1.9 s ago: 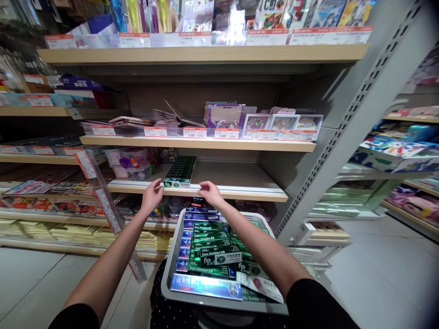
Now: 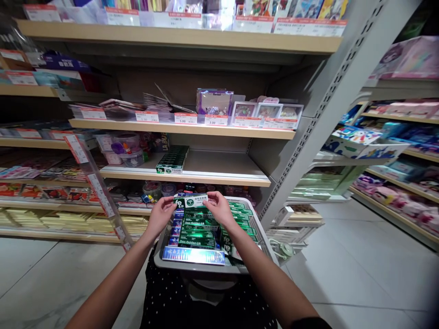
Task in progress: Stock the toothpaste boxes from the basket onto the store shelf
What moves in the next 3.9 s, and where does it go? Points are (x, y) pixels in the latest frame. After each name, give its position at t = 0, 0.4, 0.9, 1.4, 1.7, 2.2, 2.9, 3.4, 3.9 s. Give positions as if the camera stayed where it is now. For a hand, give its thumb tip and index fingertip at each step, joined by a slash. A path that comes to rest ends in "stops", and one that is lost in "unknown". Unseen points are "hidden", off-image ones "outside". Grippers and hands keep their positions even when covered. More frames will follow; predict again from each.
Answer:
green toothpaste box: (191, 201) (171, 166) (170, 161) stops
green toothpaste box: hidden hidden hidden hidden hidden (198, 206) (198, 210) (198, 207) (184, 185)
left hand: (177, 203)/(174, 198) (160, 165)/(158, 161) (160, 160)/(159, 158) (160, 159)/(158, 157) (158, 159)/(156, 155) (174, 191)/(177, 188) (187, 210)/(188, 204) (188, 206)/(184, 203) (174, 183)/(171, 181)
right hand: (204, 201)/(207, 195) (181, 167)/(185, 163) (180, 162)/(182, 160) (181, 161)/(181, 160) (182, 160)/(186, 156) (207, 193)/(205, 190) (210, 210)/(209, 204) (210, 206)/(213, 203) (195, 187)/(198, 182)

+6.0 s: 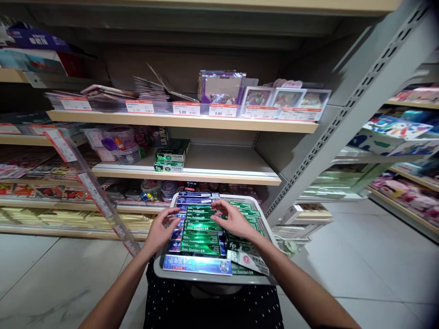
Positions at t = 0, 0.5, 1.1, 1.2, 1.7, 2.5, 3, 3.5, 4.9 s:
green toothpaste box: (202, 219) (204, 225) (203, 226) (203, 227) (202, 224) (193, 206) (168, 159) stops
left hand: (179, 217)/(180, 208) (187, 228)/(186, 217) (187, 227)/(185, 219) (188, 227)/(185, 219) (186, 224)/(185, 217) (177, 203)/(176, 197) (157, 158)/(155, 154) (159, 155)/(157, 151) (231, 250)/(229, 237)
right hand: (214, 216)/(211, 204) (218, 222)/(220, 217) (218, 227)/(222, 222) (217, 228)/(221, 222) (216, 225)/(220, 221) (205, 206)/(210, 202) (180, 160)/(183, 157) (182, 157)/(184, 153) (262, 254)/(260, 235)

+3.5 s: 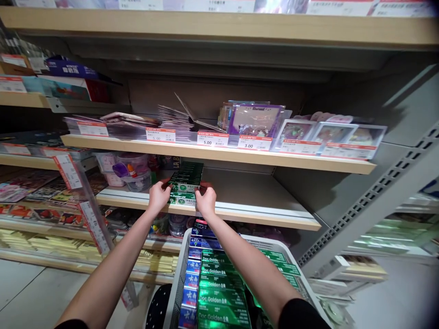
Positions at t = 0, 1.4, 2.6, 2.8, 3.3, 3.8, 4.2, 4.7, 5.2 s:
green toothpaste box: hidden (290, 328) (191, 203) (182, 194) (184, 189) stops
left hand: (171, 185)/(170, 179) outside/(268, 324) (174, 201)/(171, 193) (167, 194)/(165, 190) (171, 187)/(169, 184) (170, 186)/(166, 177) (184, 208)/(182, 200) outside/(264, 265) (280, 328)/(283, 278)
right hand: (197, 189)/(199, 185) outside/(313, 323) (204, 205)/(210, 200) (196, 198)/(200, 193) unknown

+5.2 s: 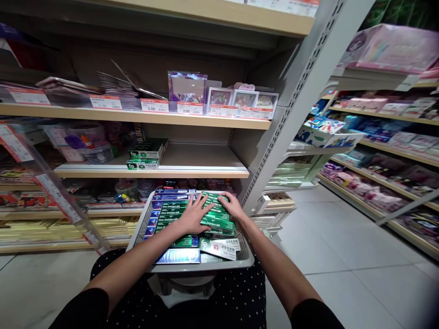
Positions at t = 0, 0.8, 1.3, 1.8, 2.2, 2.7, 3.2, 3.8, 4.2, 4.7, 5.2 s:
green toothpaste box: hidden (171, 220) (169, 217) (145, 163) (143, 156) (144, 153) stops
left hand: (211, 229)/(216, 203) (163, 219)/(164, 211) (152, 216)/(151, 212) (132, 162)/(129, 157) (131, 155)/(130, 152) (134, 152)/(133, 148) (134, 151)/(132, 147) (140, 199)/(142, 195) (152, 222)/(155, 210) stops
right hand: (220, 197)/(219, 196) (191, 204)/(190, 201) (185, 214)/(185, 209) (157, 163)/(161, 160) (153, 157)/(157, 154) (156, 154)/(158, 152) (156, 155)/(158, 151) (185, 185)/(189, 182) (189, 215)/(192, 211) (188, 219)/(190, 213) (187, 219)/(189, 212)

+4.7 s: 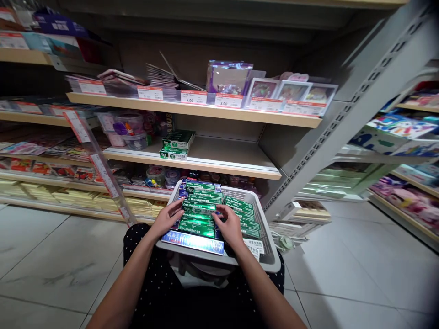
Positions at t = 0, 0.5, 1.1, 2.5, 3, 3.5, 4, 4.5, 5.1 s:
green toothpaste box: (198, 215) (199, 214) (199, 209) (174, 148) (175, 147) stops
left hand: (184, 213)/(185, 199) (183, 211)/(185, 199) (183, 207)/(184, 199) (163, 146)/(161, 142) (164, 145)/(162, 142) (165, 144)/(164, 140) (172, 168)/(172, 165) (189, 200)/(189, 194) (191, 206)/(189, 195)
right hand: (214, 213)/(216, 208) (213, 213)/(215, 206) (213, 207)/(215, 202) (184, 149)/(187, 146) (186, 148)/(187, 147) (187, 147)/(188, 145) (208, 162)/(211, 159) (222, 200)/(225, 198) (214, 210)/(217, 204)

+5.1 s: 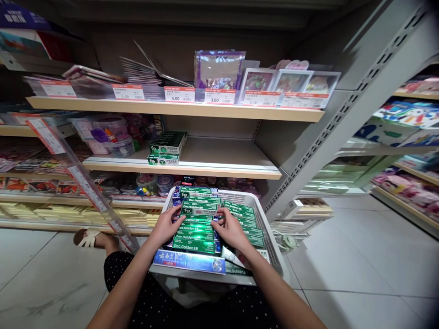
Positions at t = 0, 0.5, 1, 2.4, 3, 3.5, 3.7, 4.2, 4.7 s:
green toothpaste box with pink logo: (198, 219) (198, 216) (196, 214) (200, 162) stops
left hand: (186, 217)/(184, 205) (183, 214)/(182, 209) (181, 211)/(181, 204) (186, 161)/(188, 157) (185, 166)/(186, 157) (180, 199)/(182, 196) (183, 203)/(184, 199) (186, 211)/(187, 197) (184, 207)/(183, 200)
right hand: (212, 221)/(216, 213) (214, 216)/(217, 215) (214, 214)/(217, 211) (212, 164)/(213, 159) (214, 165)/(217, 157) (223, 203)/(225, 194) (221, 206)/(223, 199) (217, 208)/(217, 200) (215, 208)/(214, 202)

